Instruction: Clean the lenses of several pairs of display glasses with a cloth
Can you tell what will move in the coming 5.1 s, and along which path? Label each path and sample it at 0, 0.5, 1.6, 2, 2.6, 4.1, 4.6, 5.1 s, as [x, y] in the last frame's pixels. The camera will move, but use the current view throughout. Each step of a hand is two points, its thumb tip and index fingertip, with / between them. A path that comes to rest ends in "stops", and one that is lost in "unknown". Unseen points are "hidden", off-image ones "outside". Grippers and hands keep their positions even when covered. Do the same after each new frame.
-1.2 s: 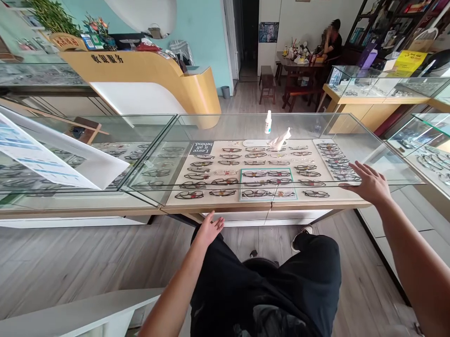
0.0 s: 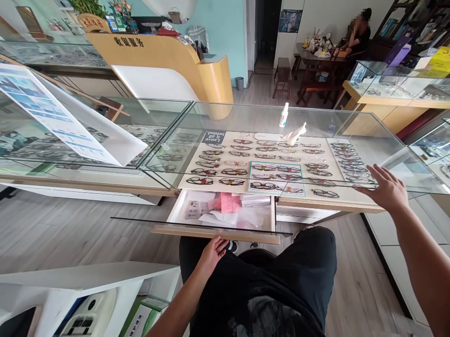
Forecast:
black-framed glasses: [264, 185] [264, 185] [264, 185] [263, 182] [255, 209] [261, 163] stops
left hand: [220, 236]/[221, 235] [206, 284]/[203, 290] [260, 185]/[260, 184] [261, 184]/[259, 184] [252, 209]/[251, 211] [260, 163]/[257, 163] [267, 189]/[267, 191] unknown
right hand: [355, 181]/[366, 165] [343, 166]/[354, 159] [340, 165]/[349, 158] stops

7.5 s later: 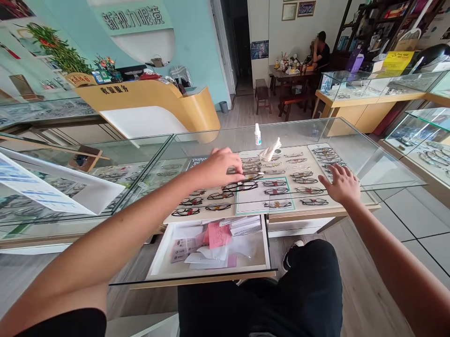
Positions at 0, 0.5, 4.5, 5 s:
dark oval-framed glasses: hidden hidden [248, 209] [260, 224]
left hand: [246, 178]/[237, 180] [243, 171]/[239, 171] [251, 211]/[250, 215] [257, 222]/[252, 225]

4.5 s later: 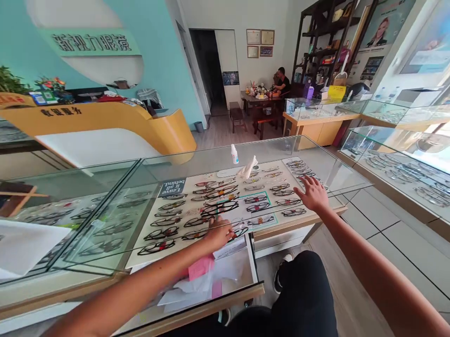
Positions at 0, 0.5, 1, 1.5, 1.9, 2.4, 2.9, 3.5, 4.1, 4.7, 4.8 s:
dark oval-framed glasses: [232, 232] [245, 247] [218, 176] [218, 179] [218, 179] [219, 179] [219, 178] [219, 176] [218, 181] stops
left hand: [235, 234]/[234, 238] [241, 245]/[237, 250] [222, 176]/[215, 178] [221, 180]/[218, 179] [225, 169]/[216, 169] [232, 165]/[224, 168] [220, 174]/[225, 167] [222, 172]/[224, 169] [179, 209]/[181, 203] [152, 226]/[153, 214] [153, 226]/[153, 214]
right hand: [294, 186]/[299, 178] [296, 186]/[300, 178] [295, 186]/[300, 177] [296, 186]/[300, 178] [296, 186]/[300, 178] [295, 186]/[300, 178] [295, 186]/[300, 178] [295, 186]/[299, 178] [300, 185]/[301, 178] [211, 251]/[214, 253] [205, 242]/[208, 240]

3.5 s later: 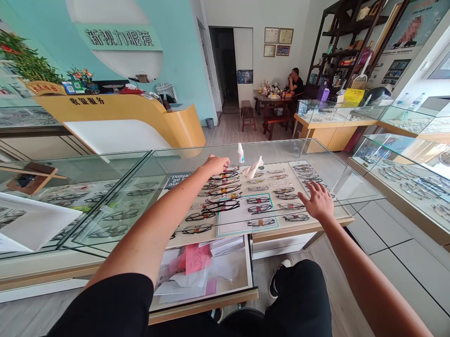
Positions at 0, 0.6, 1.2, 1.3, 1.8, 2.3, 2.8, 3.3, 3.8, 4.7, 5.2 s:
dark glasses with yellow tag: [197, 228] [197, 228] [197, 228] [197, 228] [197, 228] [199, 227] [186, 276] [169, 206] [175, 203] [189, 201] [189, 201]
left hand: [227, 170]/[229, 167] [182, 203]/[185, 197] [155, 217]/[158, 205] [156, 217]/[158, 205] [157, 219]/[158, 207] [157, 217]/[158, 206] [157, 216]/[157, 205] [154, 213]/[151, 203] stops
right hand: [300, 191]/[305, 183] [305, 191]/[308, 184] [209, 248]/[212, 250] [204, 238]/[207, 237] [203, 229]/[206, 227] [201, 232]/[202, 223] [196, 275]/[197, 274] [181, 201]/[182, 202] [184, 203]/[186, 202] [232, 187]/[232, 189] [229, 181]/[229, 185]

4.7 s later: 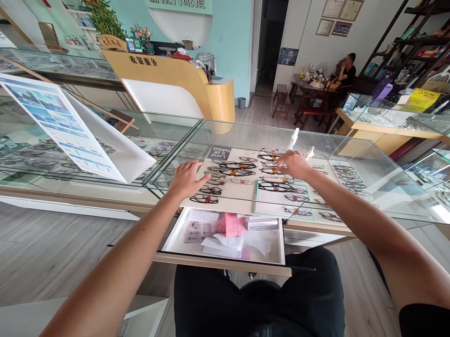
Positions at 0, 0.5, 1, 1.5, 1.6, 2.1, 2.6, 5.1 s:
black-framed glasses: [277, 187] [277, 187] [277, 185] [275, 180] [274, 177] [272, 175] stops
dark glasses with orange tag: [277, 170] [274, 164] stops
right hand: [278, 168]/[277, 170] [276, 162]/[274, 165] [275, 180]/[278, 180] [274, 178]/[275, 180] [273, 175]/[274, 179] [271, 175]/[272, 174] [270, 168]/[269, 164] [233, 190]/[235, 185]

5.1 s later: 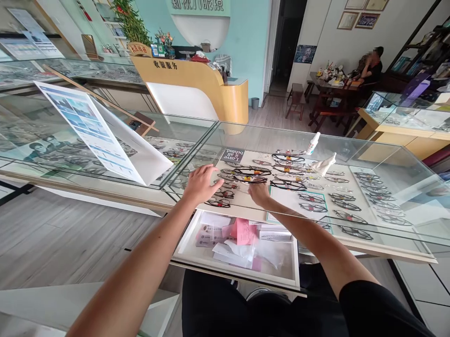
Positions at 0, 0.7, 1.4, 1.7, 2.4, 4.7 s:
clear pink-framed glasses: [252, 189] [258, 204] [254, 159] [253, 160] [253, 161] [251, 165]
right hand: [246, 194]/[248, 189] [265, 213]/[269, 215] [251, 162]/[251, 162] [252, 162]/[252, 162] [248, 156]/[254, 153] unknown

